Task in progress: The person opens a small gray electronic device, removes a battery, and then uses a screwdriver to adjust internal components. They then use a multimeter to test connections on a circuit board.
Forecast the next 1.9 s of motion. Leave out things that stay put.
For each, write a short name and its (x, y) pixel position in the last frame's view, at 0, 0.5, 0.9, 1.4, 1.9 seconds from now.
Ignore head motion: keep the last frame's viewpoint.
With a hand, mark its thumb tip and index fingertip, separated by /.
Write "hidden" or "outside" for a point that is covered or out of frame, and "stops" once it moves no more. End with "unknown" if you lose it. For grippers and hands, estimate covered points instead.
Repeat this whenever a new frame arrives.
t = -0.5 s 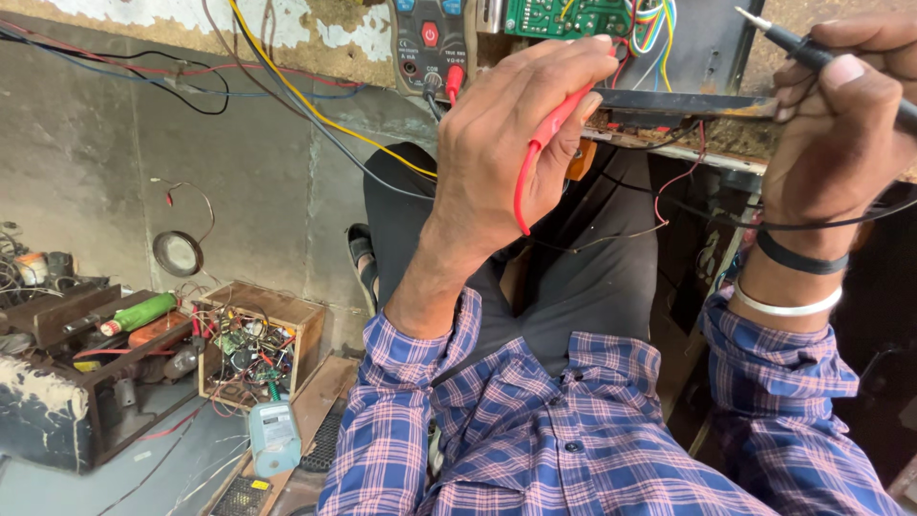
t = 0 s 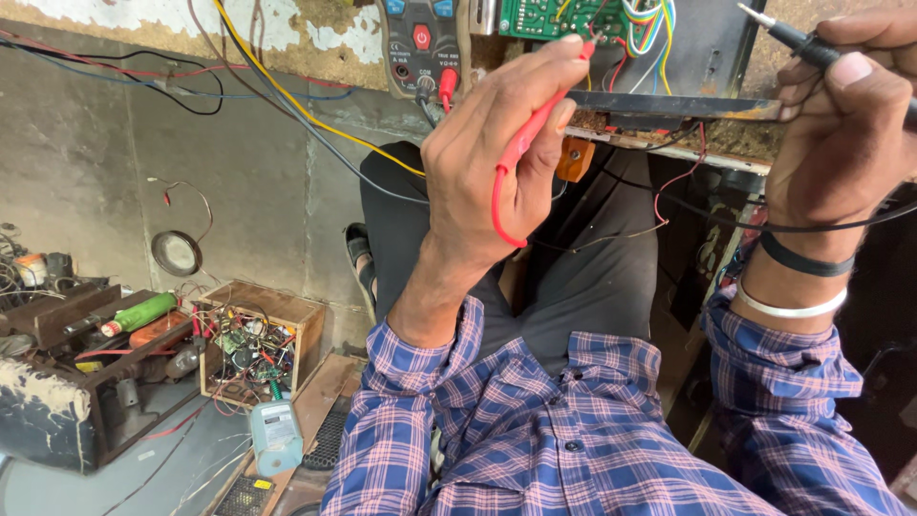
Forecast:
red multimeter probe: (539, 112) (541, 115) (556, 107) (552, 98) (555, 116)
black multimeter probe: (831, 62) (831, 98) (813, 101) (791, 113) (791, 86)
left hand: (570, 98)/(573, 61) (576, 93)/(582, 55) (589, 82)/(592, 46) (587, 81)/(589, 40) (590, 86)/(592, 56)
right hand: (849, 75)/(828, 64) (837, 72)/(814, 67) (822, 101)/(808, 96) (799, 111)/(786, 113) (768, 76)/(754, 74)

